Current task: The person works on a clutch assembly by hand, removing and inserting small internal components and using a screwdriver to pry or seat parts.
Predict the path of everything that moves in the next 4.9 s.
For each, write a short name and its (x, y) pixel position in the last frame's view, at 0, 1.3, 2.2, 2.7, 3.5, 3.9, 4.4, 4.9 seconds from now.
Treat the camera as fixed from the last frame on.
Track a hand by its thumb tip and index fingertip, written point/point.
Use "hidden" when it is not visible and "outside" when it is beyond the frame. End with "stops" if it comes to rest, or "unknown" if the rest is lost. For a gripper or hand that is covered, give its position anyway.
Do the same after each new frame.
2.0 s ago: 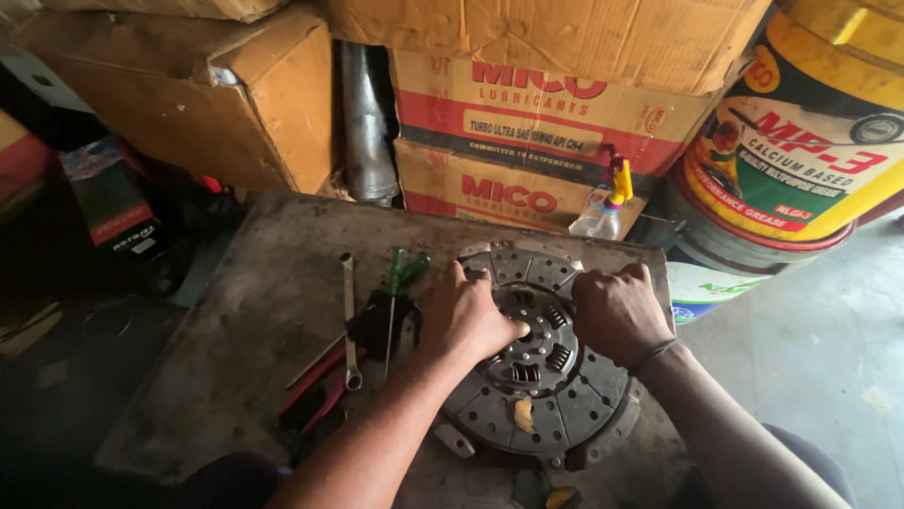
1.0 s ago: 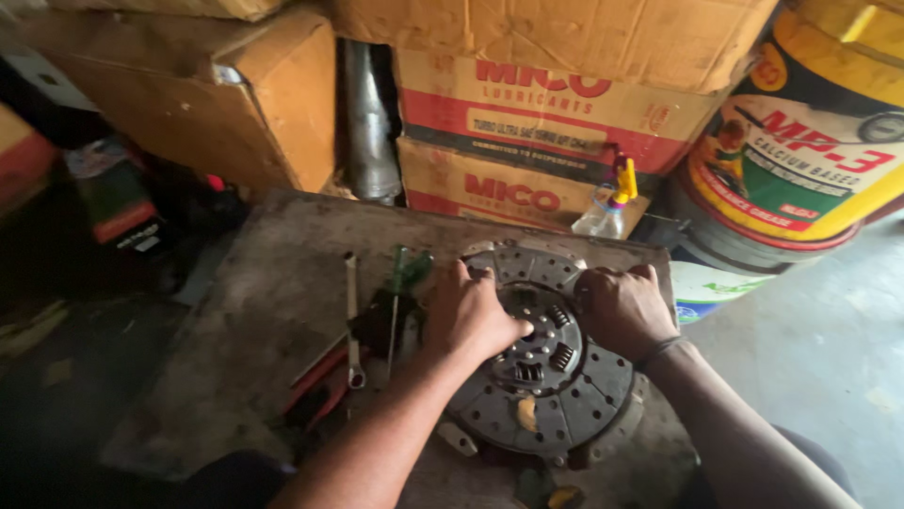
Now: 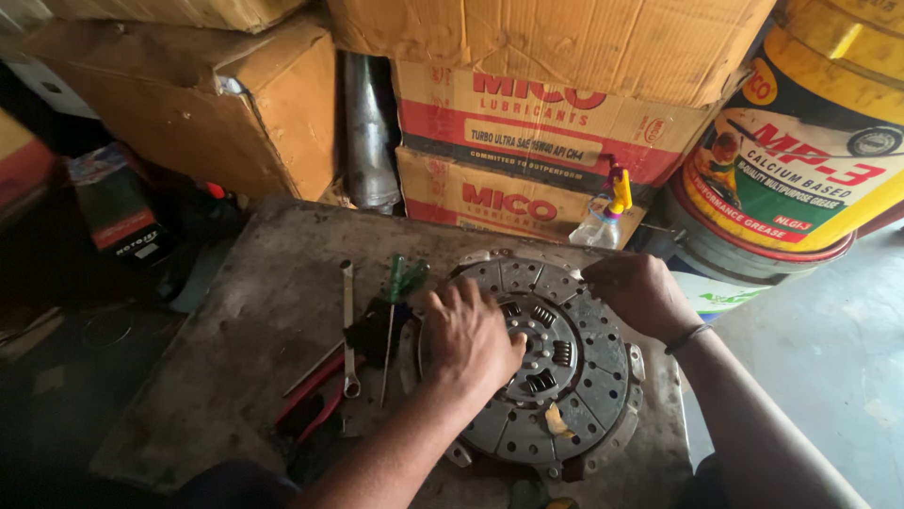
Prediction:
small thin metal blade: (581, 284) (557, 295) (562, 296) (568, 287) (567, 281) (568, 278) (596, 293) (603, 315)
left hand: (523, 333)/(475, 294) (555, 292)/(553, 280) (559, 305)/(545, 308) (572, 296)/(564, 295) (567, 286)/(559, 289) (572, 286)/(562, 289) (539, 310)/(524, 279) (526, 342)/(484, 277)
right hand: (595, 284)/(586, 276) (569, 300)/(566, 288) (573, 301)/(572, 295) (584, 295)/(580, 293) (581, 289)/(572, 285) (582, 287)/(574, 286) (610, 297)/(606, 292) (614, 311)/(605, 312)

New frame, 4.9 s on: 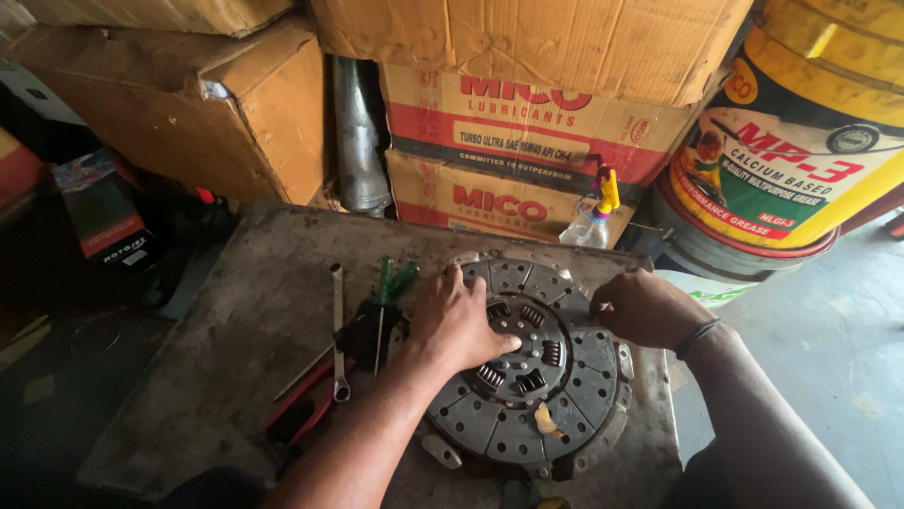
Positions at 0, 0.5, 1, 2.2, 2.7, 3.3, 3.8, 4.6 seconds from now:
small thin metal blade: (590, 317) (577, 309) (572, 306) stops
left hand: (514, 345)/(472, 281) (511, 343)/(445, 293) (510, 343)/(449, 287) (507, 343)/(458, 285) stops
right hand: (601, 313)/(592, 314) (585, 304)/(590, 307) (582, 298)/(593, 304) stops

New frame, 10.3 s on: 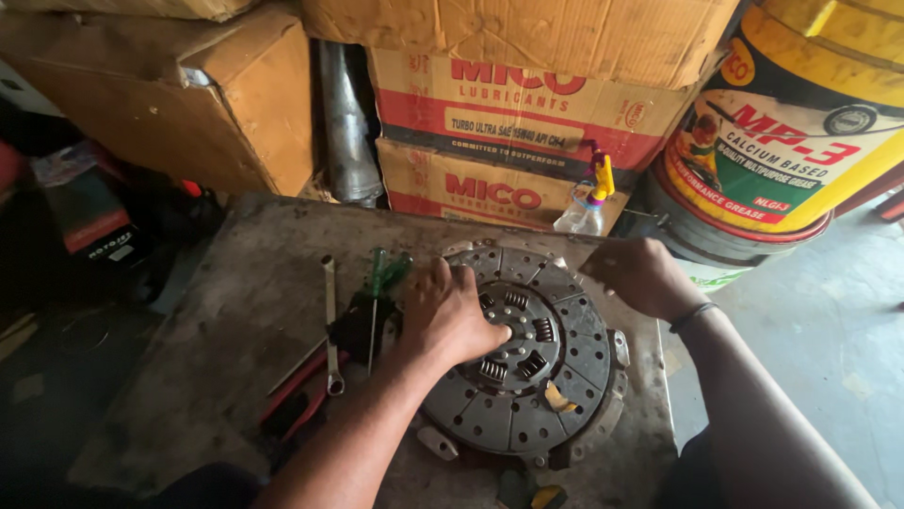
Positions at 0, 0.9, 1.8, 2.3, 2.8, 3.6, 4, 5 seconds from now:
small thin metal blade: (581, 270) (550, 295) (550, 293) (554, 294) hidden hidden hidden hidden
right hand: (595, 275)/(582, 271) (566, 296)/(554, 298) (562, 293)/(552, 296) (563, 298)/(561, 296) (553, 295)/(566, 297) (552, 294)/(564, 299) (549, 295)/(558, 296) (548, 297)/(556, 297)

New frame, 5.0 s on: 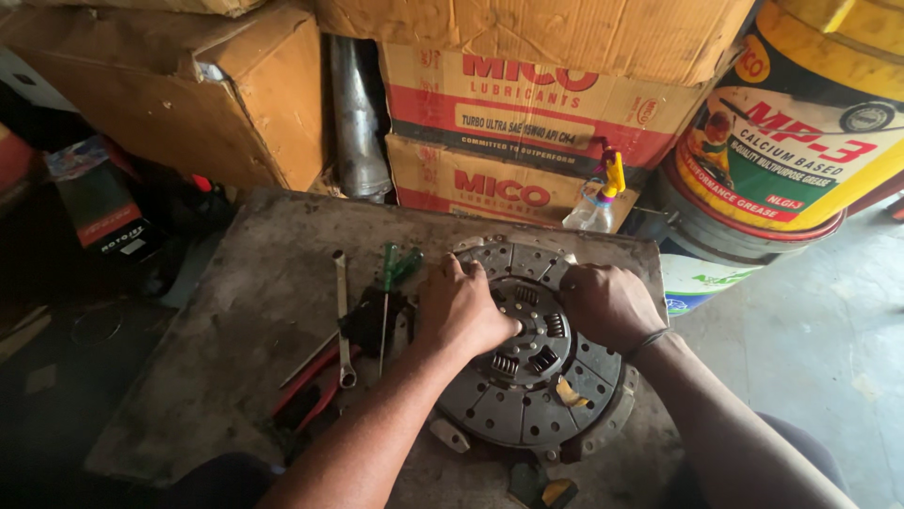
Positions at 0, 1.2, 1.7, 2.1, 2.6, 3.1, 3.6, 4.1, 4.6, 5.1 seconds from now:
small thin metal blade: hidden hidden hidden hidden hidden hidden hidden hidden (575, 265) (546, 280)
left hand: (513, 328)/(469, 257) (514, 327)/(471, 258) (515, 327)/(469, 259) (516, 329)/(470, 257) (516, 326)/(470, 259) (516, 327)/(470, 255) (518, 325)/(472, 255) (519, 326)/(473, 256) (520, 324)/(471, 256) (542, 283)/(548, 289)
right hand: (559, 292)/(566, 293) (563, 293)/(568, 292) (561, 292)/(574, 293) (565, 290)/(568, 292) (563, 289)/(573, 290) (562, 291)/(570, 294) (561, 288)/(574, 290) (563, 287)/(574, 297) (586, 266)/(582, 263) (561, 294)/(549, 283)

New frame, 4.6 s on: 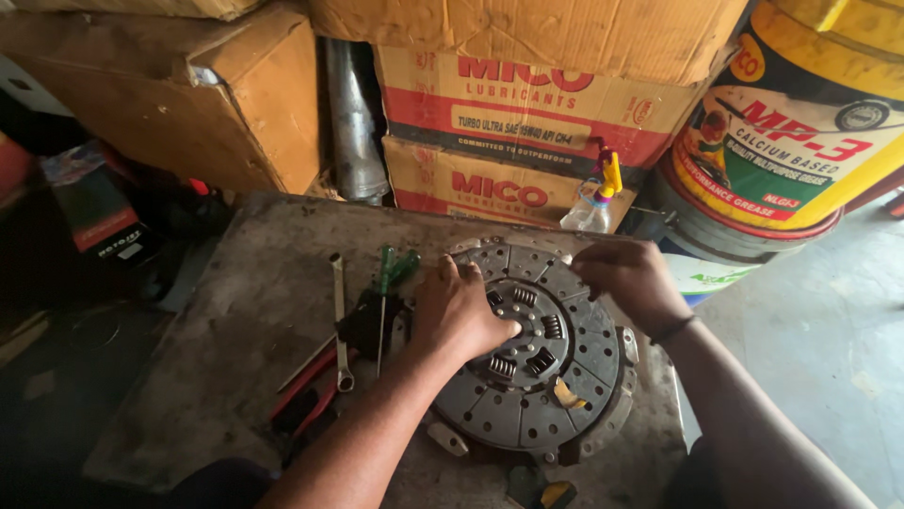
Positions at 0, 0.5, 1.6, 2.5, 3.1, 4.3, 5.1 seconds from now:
small thin metal blade: (571, 267) (541, 282) (566, 277) (544, 279) (560, 286) (568, 268) (599, 237)
left hand: (516, 326)/(467, 259) (537, 285)/(543, 292) (555, 290)/(567, 282) (533, 280)/(540, 277) (548, 291)/(558, 294) (560, 276)/(562, 277) (515, 322)/(478, 252)
right hand: (581, 268)/(577, 265) (556, 296)/(544, 285) (592, 280)/(578, 277) (555, 286)/(547, 276) (570, 290)/(560, 286) (582, 269)/(574, 267) (615, 249)/(613, 241)

